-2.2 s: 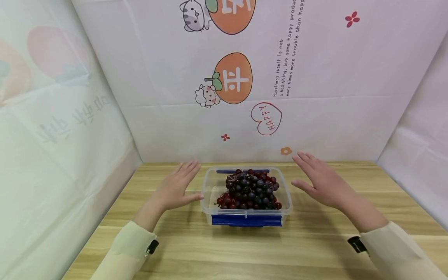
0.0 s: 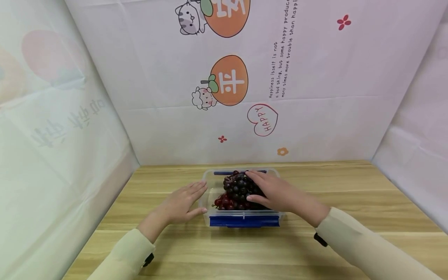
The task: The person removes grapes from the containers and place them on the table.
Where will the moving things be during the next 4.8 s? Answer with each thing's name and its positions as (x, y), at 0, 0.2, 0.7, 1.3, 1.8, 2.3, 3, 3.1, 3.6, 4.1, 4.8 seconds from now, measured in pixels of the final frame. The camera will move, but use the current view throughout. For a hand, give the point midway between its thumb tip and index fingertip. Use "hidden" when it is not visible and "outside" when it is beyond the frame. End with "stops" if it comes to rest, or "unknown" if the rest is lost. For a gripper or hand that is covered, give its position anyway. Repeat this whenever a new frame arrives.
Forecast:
black grape bunch: (250, 192) (250, 192) (249, 192) (249, 192) (249, 191) (249, 190) (249, 187) (249, 187) (251, 181) (258, 169) (268, 158)
right hand: (251, 185) (248, 184) (243, 182) (241, 184) (242, 185) (242, 186) (241, 181) (243, 181) (247, 175) (255, 161) (268, 149)

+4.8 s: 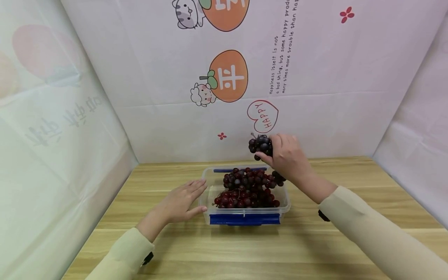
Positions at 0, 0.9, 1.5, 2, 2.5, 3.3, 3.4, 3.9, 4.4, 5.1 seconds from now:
black grape bunch: (268, 156) (295, 151) (304, 153) (308, 156) (310, 159) (304, 168) (303, 168) (302, 169) (302, 170) (302, 173)
right hand: (268, 147) (296, 140) (306, 142) (310, 145) (312, 150) (306, 160) (305, 160) (303, 161) stops

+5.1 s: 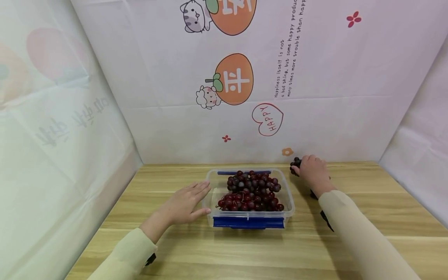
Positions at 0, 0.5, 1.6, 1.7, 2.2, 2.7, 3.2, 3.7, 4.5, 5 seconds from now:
right hand: (306, 167) (304, 170) (305, 173) (305, 173) (305, 172) (306, 170) (308, 166) (310, 164) (294, 162) (276, 164)

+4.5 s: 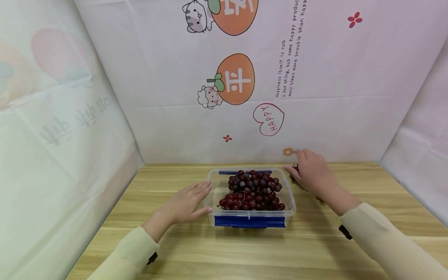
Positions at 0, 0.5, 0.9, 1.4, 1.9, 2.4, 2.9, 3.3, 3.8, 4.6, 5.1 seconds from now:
right hand: (295, 162) (277, 163) (264, 171) (257, 176) (252, 179) (249, 177) (248, 179) (247, 180) (246, 180) (244, 181) (242, 181)

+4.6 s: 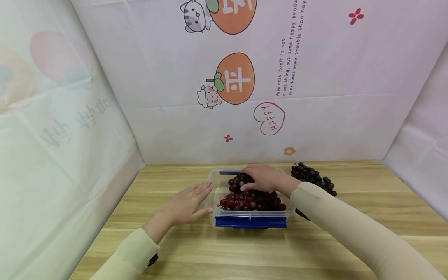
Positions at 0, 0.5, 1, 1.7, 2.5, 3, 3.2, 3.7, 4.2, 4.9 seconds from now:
purple-red grape bunch: (254, 184) (253, 185) (253, 185) (253, 185) (254, 185) (254, 185) (254, 184) (254, 183) (253, 179) (253, 172)
right hand: (244, 181) (243, 181) (244, 181) (244, 181) (245, 181) (246, 180) (246, 180) (248, 178) (250, 172) (254, 164)

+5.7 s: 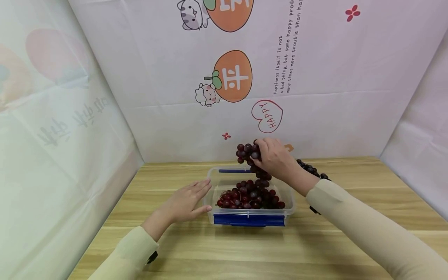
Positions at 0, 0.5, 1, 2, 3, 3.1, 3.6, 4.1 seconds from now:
purple-red grape bunch: (255, 159) (260, 153) (269, 146) (308, 138) (352, 141) (355, 142) (371, 147) (385, 158)
right hand: (260, 151) (267, 144) (277, 135) (318, 125) (364, 131) (368, 132) (384, 138) (399, 151)

